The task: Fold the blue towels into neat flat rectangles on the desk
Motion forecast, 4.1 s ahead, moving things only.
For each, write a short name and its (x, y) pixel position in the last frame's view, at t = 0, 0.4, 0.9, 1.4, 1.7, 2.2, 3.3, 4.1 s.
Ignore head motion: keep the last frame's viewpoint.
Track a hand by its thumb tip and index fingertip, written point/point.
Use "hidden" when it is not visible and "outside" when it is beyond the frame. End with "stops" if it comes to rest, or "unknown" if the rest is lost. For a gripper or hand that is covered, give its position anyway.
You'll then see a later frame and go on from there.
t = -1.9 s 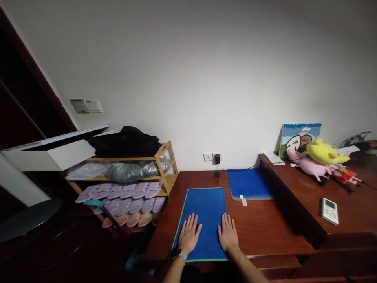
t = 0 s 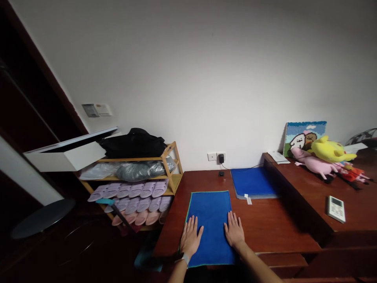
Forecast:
left hand: (203, 228)/(196, 217) (202, 229)/(195, 218) (226, 216)/(223, 206) (199, 216)/(194, 207) (200, 217)/(195, 207) (215, 211)/(213, 201) (207, 223)/(201, 213) (226, 214)/(224, 205)
right hand: (225, 223)/(228, 213) (225, 216)/(228, 207) (226, 218)/(227, 208) unknown

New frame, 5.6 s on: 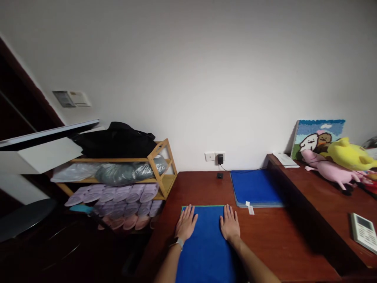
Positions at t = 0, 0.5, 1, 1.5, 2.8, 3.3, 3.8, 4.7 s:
blue towel with green trim: (206, 245) (205, 236) (207, 222) (207, 221) (204, 222) (205, 221) (205, 221) (196, 233)
left hand: (197, 215)/(194, 206) (193, 210)/(190, 202) (197, 193)/(194, 187) (201, 194)/(197, 187) (213, 246)/(208, 229) (192, 258)/(186, 241) (191, 260)/(184, 243) (174, 247)/(175, 234)
right hand: (222, 216)/(225, 206) (221, 210)/(224, 200) (220, 193)/(224, 186) (221, 195)/(224, 187) (223, 245)/(227, 230) (223, 247)/(227, 231) (223, 248)/(228, 232) (215, 263)/(211, 249)

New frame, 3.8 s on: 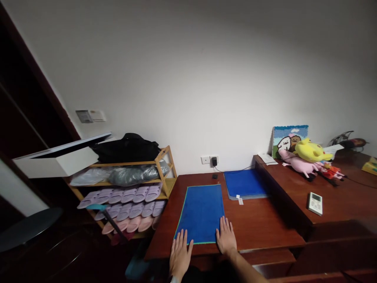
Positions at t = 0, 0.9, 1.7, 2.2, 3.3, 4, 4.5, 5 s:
blue towel with green trim: (202, 211) (195, 221) (191, 217) (198, 224) hidden (195, 232) (193, 233) (194, 229)
stack of blue and gray towels with white tags: (244, 184) (244, 184) (244, 184) (244, 184) (245, 184) (246, 201) stops
left hand: (191, 243)/(186, 231) (177, 233)/(178, 224) (180, 234)/(182, 222) (169, 266)/(178, 251) unknown
right hand: (217, 230)/(221, 219) (210, 239)/(208, 231) (218, 217)/(218, 210) (229, 240)/(227, 229) (238, 202)/(237, 195) (237, 234)/(237, 223) (226, 260)/(219, 255) (237, 214)/(233, 211)

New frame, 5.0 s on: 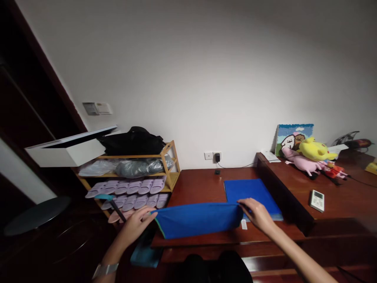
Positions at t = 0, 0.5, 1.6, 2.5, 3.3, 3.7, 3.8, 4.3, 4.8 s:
blue towel with green trim: (199, 219) (241, 200) (249, 196) (249, 201) (235, 213) (224, 219) stops
stack of blue and gray towels with white tags: (251, 194) (251, 194) (251, 194) (257, 216) (243, 234) (233, 242) (235, 241) (232, 239) (232, 239)
left hand: (157, 213)/(157, 212) (206, 180)/(205, 182) (225, 213)/(229, 210) (229, 218)/(234, 216) (223, 228)/(226, 218) (218, 219)/(219, 213) (225, 212)/(227, 205) (217, 197)/(215, 191) (215, 200)/(213, 193)
right hand: (241, 207)/(237, 204) (275, 174)/(273, 174) (285, 211)/(280, 206) (279, 212)/(276, 207) (257, 225)/(256, 216) (236, 202)/(236, 196) (235, 200)/(235, 194) (236, 199)/(239, 193) (237, 197)/(239, 191)

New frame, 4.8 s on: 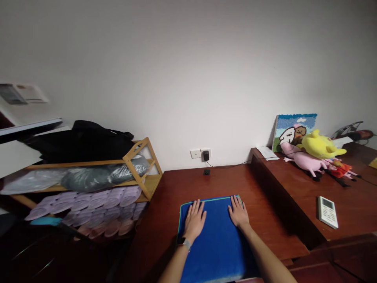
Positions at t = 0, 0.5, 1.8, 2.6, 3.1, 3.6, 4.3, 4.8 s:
blue towel with green trim: (214, 237) (213, 237) (213, 237) (214, 236) (212, 234) (213, 227) (214, 238) (215, 239)
stack of blue and gray towels with white tags: (225, 279) (225, 279) (225, 279) (225, 279) (225, 279) (225, 279) outside outside
left hand: (202, 211)/(201, 202) (191, 210)/(187, 202) (185, 224)/(183, 213) (200, 235)/(196, 219) (211, 246)/(207, 230) (193, 246)/(188, 230) outside/(193, 259) outside/(198, 266)
right hand: (229, 205)/(232, 196) (232, 205)/(235, 196) (234, 217)/(237, 206) (239, 226)/(240, 214) (240, 235)/(241, 221) (239, 228)/(240, 216) (258, 257)/(258, 245) (241, 256)/(238, 269)

